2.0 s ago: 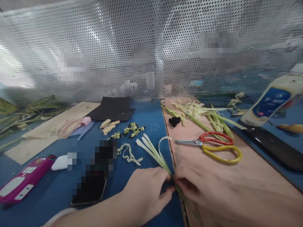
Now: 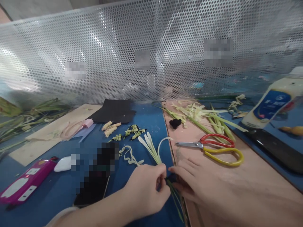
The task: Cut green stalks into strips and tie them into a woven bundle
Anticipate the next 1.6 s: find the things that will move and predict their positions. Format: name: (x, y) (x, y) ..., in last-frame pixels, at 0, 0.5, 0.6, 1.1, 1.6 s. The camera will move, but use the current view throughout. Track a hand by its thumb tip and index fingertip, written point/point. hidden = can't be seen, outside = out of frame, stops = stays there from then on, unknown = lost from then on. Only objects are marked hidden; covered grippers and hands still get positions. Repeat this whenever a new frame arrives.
bundle of green stalk strips: (159, 161) (165, 167) stops
left hand: (161, 186)/(160, 184) (172, 176)/(163, 190) (173, 179)/(168, 190) (176, 176)/(170, 190) (176, 178)/(169, 190)
right hand: (176, 179)/(169, 173) (179, 175)/(182, 185) (180, 177)/(182, 186) unknown

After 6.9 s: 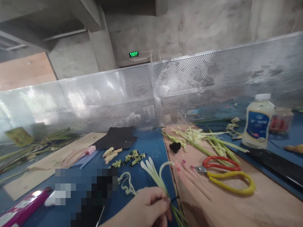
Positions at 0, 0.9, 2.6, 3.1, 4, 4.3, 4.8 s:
bundle of green stalk strips: (164, 188) (172, 203) outside outside outside outside outside
thin black tie: (174, 199) (180, 217) hidden (183, 221) (178, 216) (177, 215) (177, 219)
left hand: (170, 200)/(168, 217) (175, 220)/outside outside (184, 221)/(176, 223) (179, 218)/(174, 218) (176, 213)/(174, 215) (179, 224)/(176, 226)

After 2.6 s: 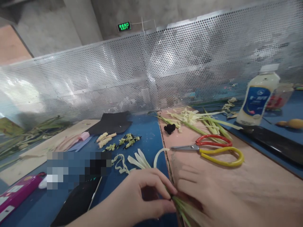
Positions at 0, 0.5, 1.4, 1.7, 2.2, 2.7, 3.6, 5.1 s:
bundle of green stalk strips: (176, 200) (173, 201) (168, 201) (166, 199) (165, 206) (166, 202) (169, 204) (170, 204)
thin black tie: hidden (173, 193) (169, 189) (167, 188) (167, 191) stops
left hand: (177, 208)/(169, 210) (173, 194)/(166, 195) (169, 191)/(165, 191) (167, 187)/(165, 188) (169, 195)/(166, 197) (170, 193)/(164, 192) (167, 191)/(163, 189) (164, 186)/(162, 178)

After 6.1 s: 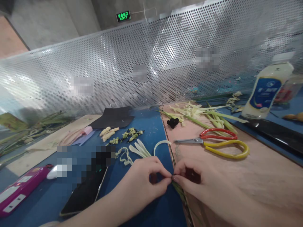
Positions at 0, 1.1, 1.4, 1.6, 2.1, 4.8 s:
bundle of green stalk strips: (178, 188) (177, 191) (180, 192) (181, 195) (180, 193) (166, 169)
left hand: (167, 180)/(172, 184) (168, 184)/(169, 184) (170, 186)/(171, 187) (173, 188)/(171, 188) (168, 183)/(169, 188) (182, 192)/(165, 193)
right hand: (176, 177)/(176, 181) (181, 181)/(179, 186) (181, 181)/(179, 187) (184, 183)/(182, 188) (182, 181)/(180, 188) unknown

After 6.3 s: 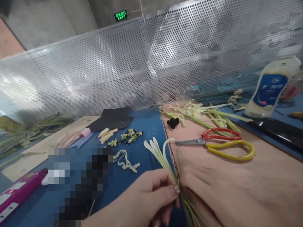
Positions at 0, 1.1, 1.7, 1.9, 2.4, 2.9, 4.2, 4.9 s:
bundle of green stalk strips: (169, 170) (169, 177) (176, 180) (177, 179) (175, 175) (182, 198) stops
thin black tie: hidden (173, 188) (179, 188) (180, 189) (181, 187) (182, 186) hidden hidden
left hand: (183, 188)/(176, 202) (160, 194)/(157, 198) (174, 188)/(176, 192) (176, 187)/(178, 194) (178, 191)/(178, 193) (182, 193)/(181, 195) (186, 193)/(182, 195) (182, 194)/(181, 195)
right hand: (186, 194)/(188, 203) (185, 185)/(185, 196) (189, 192)/(179, 190) (192, 202)/(178, 191) (182, 177)/(180, 190) (182, 188)/(185, 189) (179, 187)/(184, 188) (182, 180)/(185, 185)

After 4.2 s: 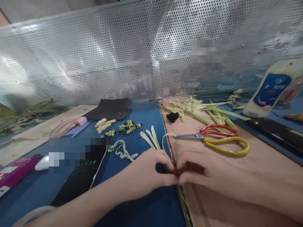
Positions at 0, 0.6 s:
right hand: (176, 176)/(181, 178) (179, 170)/(182, 175)

